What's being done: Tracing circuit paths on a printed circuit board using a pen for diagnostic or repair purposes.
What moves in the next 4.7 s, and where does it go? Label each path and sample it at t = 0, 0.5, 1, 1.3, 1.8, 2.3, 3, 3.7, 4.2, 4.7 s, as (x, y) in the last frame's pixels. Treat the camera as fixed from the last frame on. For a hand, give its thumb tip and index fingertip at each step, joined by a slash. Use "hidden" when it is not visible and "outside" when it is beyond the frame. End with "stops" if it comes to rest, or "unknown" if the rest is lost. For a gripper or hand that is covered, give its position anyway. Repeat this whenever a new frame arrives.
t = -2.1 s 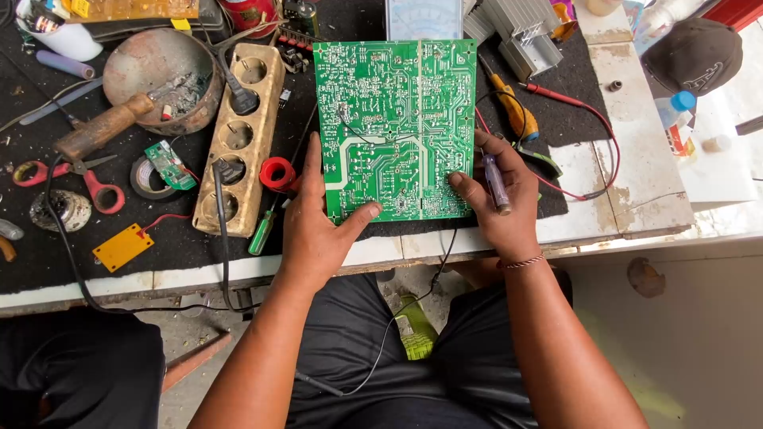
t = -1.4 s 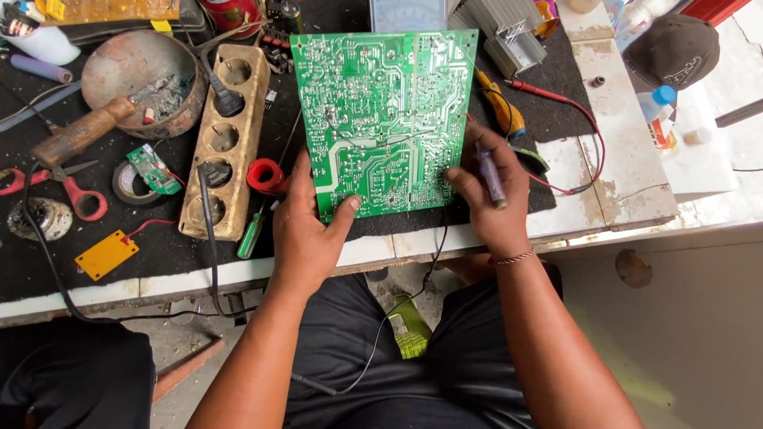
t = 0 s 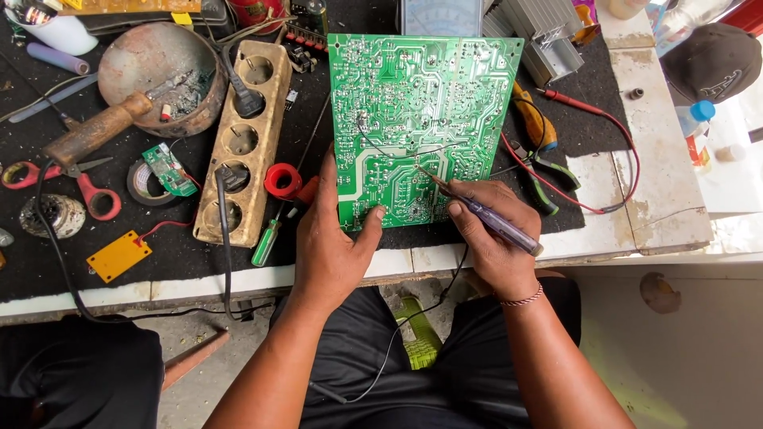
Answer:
translucent purple test pen: (484, 214) (483, 213) (485, 211) (487, 210) (490, 208) (493, 216) (487, 222) (452, 219) stops
left hand: (377, 209)/(327, 144) (377, 207)/(327, 142) (379, 205)/(329, 139) (380, 207)/(330, 144) (383, 205)/(330, 141) (382, 207)/(330, 142) (380, 208)/(325, 145) (379, 208)/(327, 144) (365, 218)/(324, 148) (361, 220)/(325, 145)
right hand: (452, 203)/(454, 188) (451, 202)/(453, 187) (452, 199)/(454, 184) (453, 197)/(455, 184) (459, 198)/(458, 182) (451, 204)/(451, 193) (463, 199)/(463, 172) (404, 225)/(423, 186) stops

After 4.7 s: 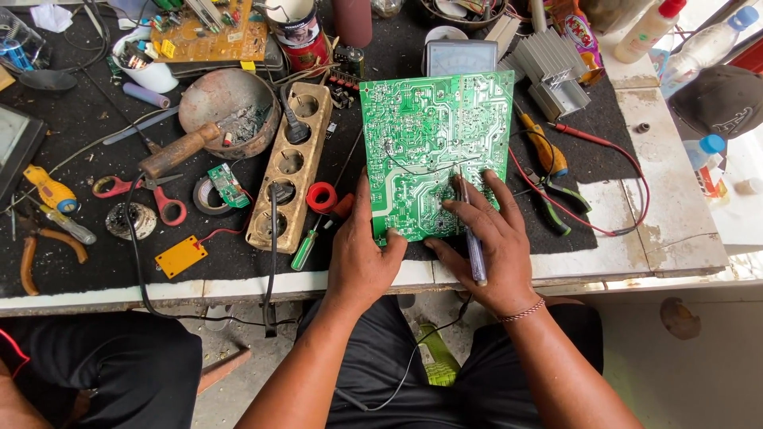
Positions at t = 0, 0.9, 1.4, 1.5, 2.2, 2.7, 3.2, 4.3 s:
translucent purple test pen: (471, 232) (470, 232) (470, 233) (470, 233) (470, 232) (476, 236) (486, 245) (478, 186)
left hand: (388, 232)/(360, 167) (396, 222)/(362, 167) (395, 227)/(362, 167) (395, 227)/(362, 167) (398, 221)/(367, 172) stops
right hand: (426, 238)/(444, 203) (425, 238)/(442, 203) (425, 238)/(442, 202) (426, 238)/(443, 202) (431, 241)/(445, 204) (449, 225)/(446, 204) (448, 235)/(453, 214) (450, 177)/(447, 166)

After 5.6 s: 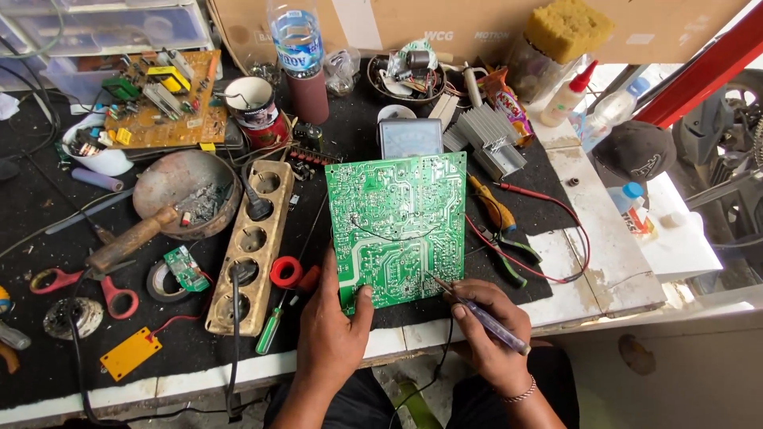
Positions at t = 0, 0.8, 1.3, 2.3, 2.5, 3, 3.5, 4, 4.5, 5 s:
green printed circuit board: (398, 231) (400, 230) (399, 230) (414, 240) (412, 238) (409, 229) stops
translucent purple test pen: (482, 316) (476, 320) (475, 320) (527, 242) (522, 243) (533, 231) (502, 176) (454, 162) (448, 154) (445, 152)
left hand: (367, 290)/(331, 248) (366, 290)/(333, 248) (369, 292)/(332, 250) (379, 282)/(318, 232) (410, 227)/(314, 151) (403, 242)/(339, 212) (404, 241)/(336, 209) stops
right hand: (459, 308)/(457, 295) (451, 310)/(448, 296) (451, 312)/(446, 297) (483, 232)/(503, 218) (479, 232)/(499, 217) (501, 206)/(506, 182) (457, 185)/(470, 171) (423, 178)/(435, 176) (417, 173)/(430, 155) (416, 167)/(426, 157)

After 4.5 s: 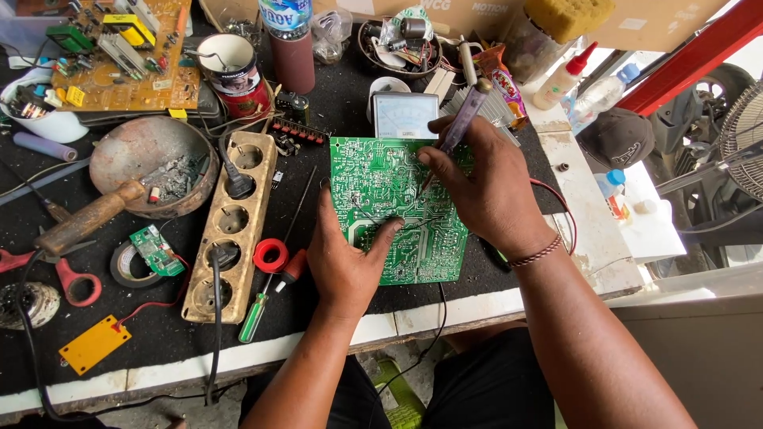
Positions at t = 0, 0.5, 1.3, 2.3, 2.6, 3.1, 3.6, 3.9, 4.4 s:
right hand: (421, 153)/(435, 134) (420, 146)/(431, 135) (431, 135)/(434, 131) (430, 134)/(433, 132) (429, 135)/(431, 133) (429, 138)/(434, 132) (427, 141)/(433, 132) (424, 141)/(433, 131) (434, 130)/(436, 130)

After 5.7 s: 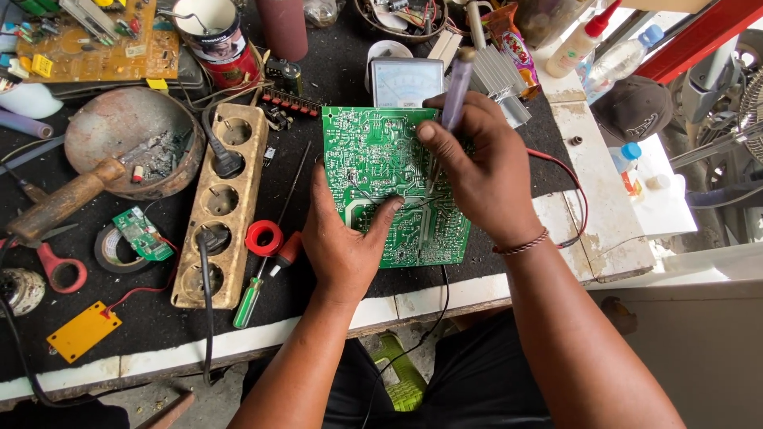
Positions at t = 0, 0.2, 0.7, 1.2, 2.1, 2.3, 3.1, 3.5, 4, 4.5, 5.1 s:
translucent purple test pen: (449, 117) (466, 101) (468, 103) (467, 102) (463, 104) (462, 102) (454, 99) (452, 98) (449, 100) (452, 102) (487, 132)
right hand: (422, 122)/(436, 146) (436, 109)/(437, 128) (437, 108)/(439, 125) (439, 107)/(438, 119) (429, 111)/(439, 121) (429, 111)/(439, 122) (422, 114)/(431, 109) (420, 116)/(431, 110) (418, 117)/(428, 115) (421, 113)/(430, 123) (442, 141)/(449, 152)

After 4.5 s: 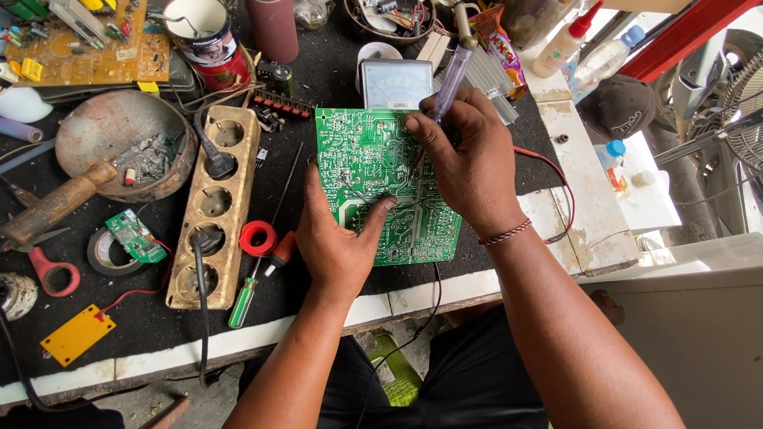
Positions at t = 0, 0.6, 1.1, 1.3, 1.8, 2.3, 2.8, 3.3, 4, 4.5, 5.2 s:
translucent purple test pen: (441, 101) (475, 131) (501, 161) (502, 127) (473, 116) (454, 127) (486, 120) (482, 120) (463, 112) (461, 106) (455, 109)
right hand: (411, 112)/(420, 123) (432, 139)/(439, 150) (449, 160)/(452, 156) (455, 132)/(466, 128) (425, 133)/(522, 43) (408, 160)/(479, 58) (449, 121)/(540, 56) (443, 128)/(532, 59) (419, 129)/(491, 50) (423, 124)/(491, 38) (416, 128)/(478, 42)

